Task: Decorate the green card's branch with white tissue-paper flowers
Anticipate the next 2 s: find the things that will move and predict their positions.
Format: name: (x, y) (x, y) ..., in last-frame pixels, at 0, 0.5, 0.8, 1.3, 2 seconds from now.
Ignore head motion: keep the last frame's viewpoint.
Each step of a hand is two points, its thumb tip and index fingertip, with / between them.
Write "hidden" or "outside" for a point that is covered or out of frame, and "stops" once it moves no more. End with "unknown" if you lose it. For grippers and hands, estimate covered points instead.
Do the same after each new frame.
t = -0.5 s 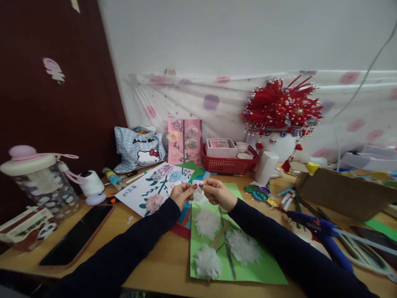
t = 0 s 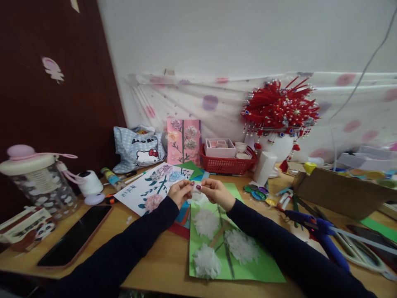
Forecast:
left hand: (195, 184)/(192, 186) (198, 189)/(192, 190) (196, 186)/(190, 189) (197, 187)/(190, 190) (201, 196)/(191, 192)
right hand: (197, 186)/(201, 190) (199, 180)/(203, 190) (202, 177)/(209, 188) (199, 181)/(207, 195) (197, 189)/(201, 195)

